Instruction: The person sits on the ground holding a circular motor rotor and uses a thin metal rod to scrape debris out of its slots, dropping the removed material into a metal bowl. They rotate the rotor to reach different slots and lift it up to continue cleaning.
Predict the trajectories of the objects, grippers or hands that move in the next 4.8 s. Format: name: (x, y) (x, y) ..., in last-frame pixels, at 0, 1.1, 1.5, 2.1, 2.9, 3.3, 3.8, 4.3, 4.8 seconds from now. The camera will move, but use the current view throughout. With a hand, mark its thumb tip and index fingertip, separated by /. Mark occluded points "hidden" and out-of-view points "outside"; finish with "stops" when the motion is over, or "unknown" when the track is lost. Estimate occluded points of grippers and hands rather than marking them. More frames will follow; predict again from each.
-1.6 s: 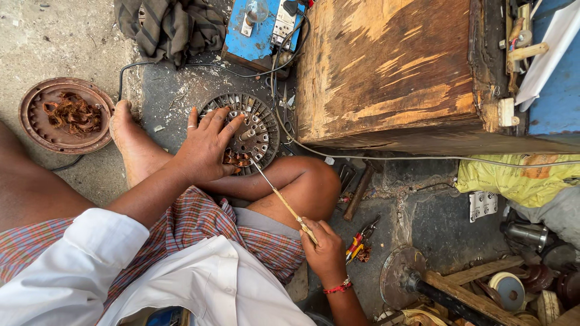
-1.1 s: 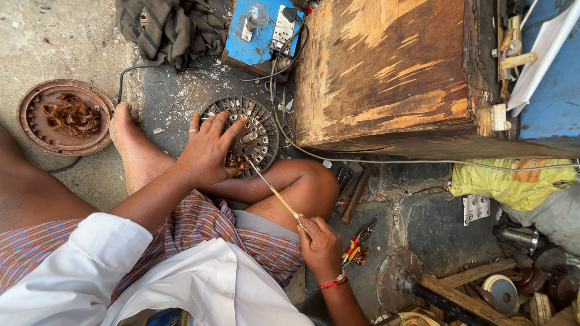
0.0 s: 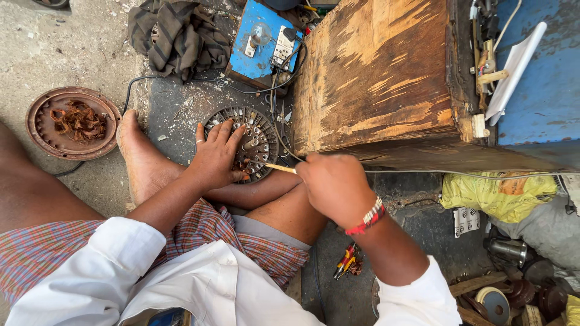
long screwdriver with cream handle: (285, 168) (286, 184) (299, 181) (293, 210) (268, 220) (267, 209) (287, 179) (309, 189) (272, 187)
clump of copper wire: (245, 167) (220, 146) (63, 113) hidden hidden hidden hidden hidden hidden
left hand: (244, 179)/(242, 124) (227, 143)/(223, 141) (75, 110)/(66, 118) (220, 177)/(213, 139) (239, 180)/(249, 128) (243, 180)/(246, 129) (242, 179)/(245, 134) (252, 173)/(243, 161) (250, 168)/(245, 162)
right hand: (306, 176)/(307, 178) (304, 212)/(307, 201) (311, 207)/(315, 197) (314, 238)/(315, 225) (281, 256)/(284, 244) (280, 243)/(283, 230) (312, 191)/(309, 191) (341, 211)/(337, 200) (288, 215)/(290, 207)

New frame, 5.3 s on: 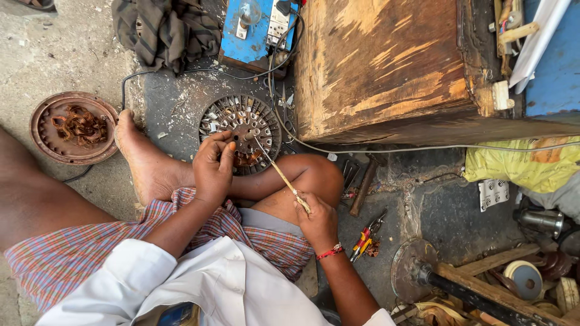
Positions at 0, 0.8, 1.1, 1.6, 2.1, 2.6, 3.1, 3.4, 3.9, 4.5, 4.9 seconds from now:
long screwdriver with cream handle: (283, 176) (284, 187) (284, 187) (284, 187) (284, 187) (282, 177) (313, 188) (305, 191) (294, 198) (290, 197) (284, 193)
clump of copper wire: (251, 158) (253, 156) (251, 158) (239, 183) (62, 127) hidden hidden hidden hidden hidden hidden
left hand: (235, 139)/(231, 147) (248, 170)/(253, 114) (250, 171)/(254, 115) (237, 199)/(237, 173) (75, 118)/(72, 124) (85, 114)/(41, 107) (254, 171)/(260, 150) (233, 174)/(226, 133) (240, 168)/(252, 117) (244, 178)/(248, 116) (246, 179)/(248, 117)
right hand: (295, 202)/(298, 194) (256, 157)/(263, 158) (254, 164)/(264, 163) (242, 186)/(250, 189) (259, 163)/(262, 152) (285, 194)/(295, 192) (311, 199)/(307, 194) (310, 223)/(306, 210) (315, 233)/(314, 222) (313, 225)/(312, 213) (302, 221)/(303, 211)

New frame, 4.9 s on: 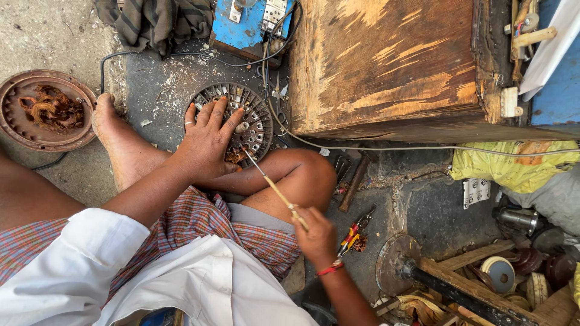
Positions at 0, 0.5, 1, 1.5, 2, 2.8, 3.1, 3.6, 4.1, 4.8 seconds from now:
long screwdriver with cream handle: (275, 188) (284, 176) (295, 164) (289, 165) (298, 163) (313, 173) (294, 199) (285, 198) (281, 200) (266, 202)
clump of copper wire: (239, 154) (239, 154) (242, 147) (237, 144) (56, 108) hidden hidden hidden hidden hidden
left hand: (236, 172)/(241, 107) (237, 164)/(242, 107) (243, 150)/(228, 121) (244, 141)/(234, 137) (84, 97)/(76, 103) (69, 90)/(57, 87) (227, 172)/(222, 106) (230, 164)/(234, 109) (231, 164)/(233, 109) (230, 166)/(239, 104)
right hand: (294, 217)/(295, 207) (310, 200)/(307, 192) (329, 178)/(323, 170) (312, 191)/(311, 179) (319, 189)/(320, 177) (332, 203)/(334, 189) (315, 227)/(316, 214) (306, 229)/(308, 215) (304, 231)/(305, 218) (277, 235)/(280, 225)

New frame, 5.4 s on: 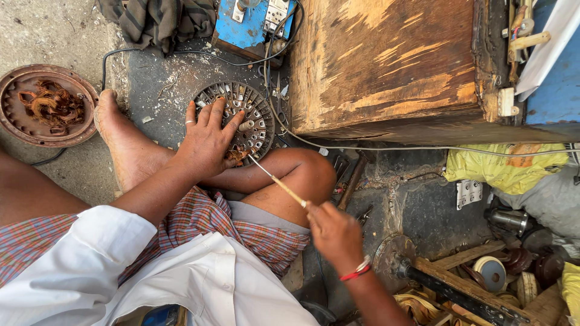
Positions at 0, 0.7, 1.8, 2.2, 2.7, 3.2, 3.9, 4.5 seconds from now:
long screwdriver with cream handle: (285, 187) (289, 155) (275, 176) (285, 155) (293, 182) (283, 174) (274, 186) (274, 186)
left hand: (235, 163)/(243, 110) (242, 166)/(246, 111) (240, 162)/(245, 111) (239, 169)/(242, 110) (247, 163)/(232, 139) (241, 168)/(231, 127) (244, 166)/(244, 104) (241, 163)/(246, 107)
right hand: (309, 218)/(307, 204) (321, 160)/(319, 155) (299, 207)/(301, 197) (315, 168)/(317, 167) (314, 209)/(316, 197) (286, 205)/(293, 196) (252, 148)/(259, 146) (252, 156)/(264, 155)

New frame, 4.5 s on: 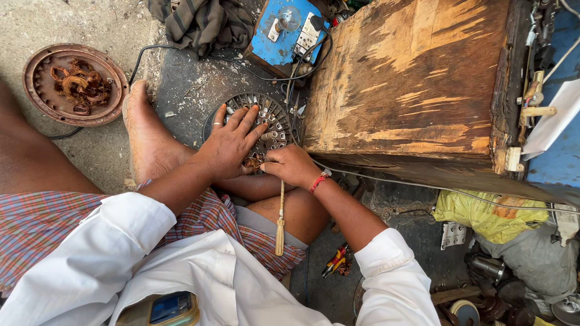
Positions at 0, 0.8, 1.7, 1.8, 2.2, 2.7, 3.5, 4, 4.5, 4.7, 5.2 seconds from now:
curved copper wire bundle: (257, 162) (257, 160) (258, 160) (258, 160) (260, 162) (259, 164) (262, 166) (257, 167) (258, 171) (266, 165) (305, 150)
left hand: (252, 172)/(267, 121) (264, 170)/(264, 120) (263, 170)/(262, 124) (261, 170)/(261, 124) (253, 170)/(262, 122) (266, 168)/(264, 118) (267, 171)/(266, 130) (260, 176)/(264, 132) (260, 175)/(263, 132) (270, 172)/(265, 131) (264, 174)/(264, 125)
right hand: (263, 167)/(274, 168) (264, 162)/(270, 168) (262, 162)/(266, 169) (263, 162)/(266, 170) (263, 162)/(270, 169) (262, 165)/(273, 165) (267, 167)/(271, 172) (264, 176)/(273, 176) (264, 177)/(274, 179) (273, 166)/(280, 169) (320, 157)/(327, 164)

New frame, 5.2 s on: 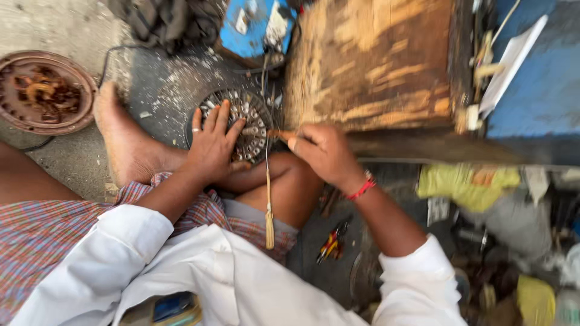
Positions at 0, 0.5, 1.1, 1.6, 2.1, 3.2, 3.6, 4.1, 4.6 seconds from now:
curved copper wire bundle: (281, 135) (215, 156) (5, 83) (20, 78) (41, 90) (41, 90) (41, 90) hidden hidden
small tuft of copper wire: hidden hidden hidden (235, 157) (228, 155) (229, 140) (125, 112) (16, 92) (16, 91)
left hand: (247, 167)/(241, 118) (213, 163)/(214, 153) (3, 70)/(16, 85) (41, 71)/(20, 74) (226, 164)/(224, 149) (236, 137)/(233, 131) (114, 102)/(125, 101) (1, 71)/(7, 79) (17, 77)/(20, 77)
right hand: (297, 141)/(305, 148) (232, 153)/(230, 159) (291, 160)/(284, 157) (266, 200)/(275, 191) (257, 192)/(269, 181) (242, 162)/(250, 147) (247, 155)/(254, 144) (245, 143)/(250, 139) (252, 142)/(253, 142)

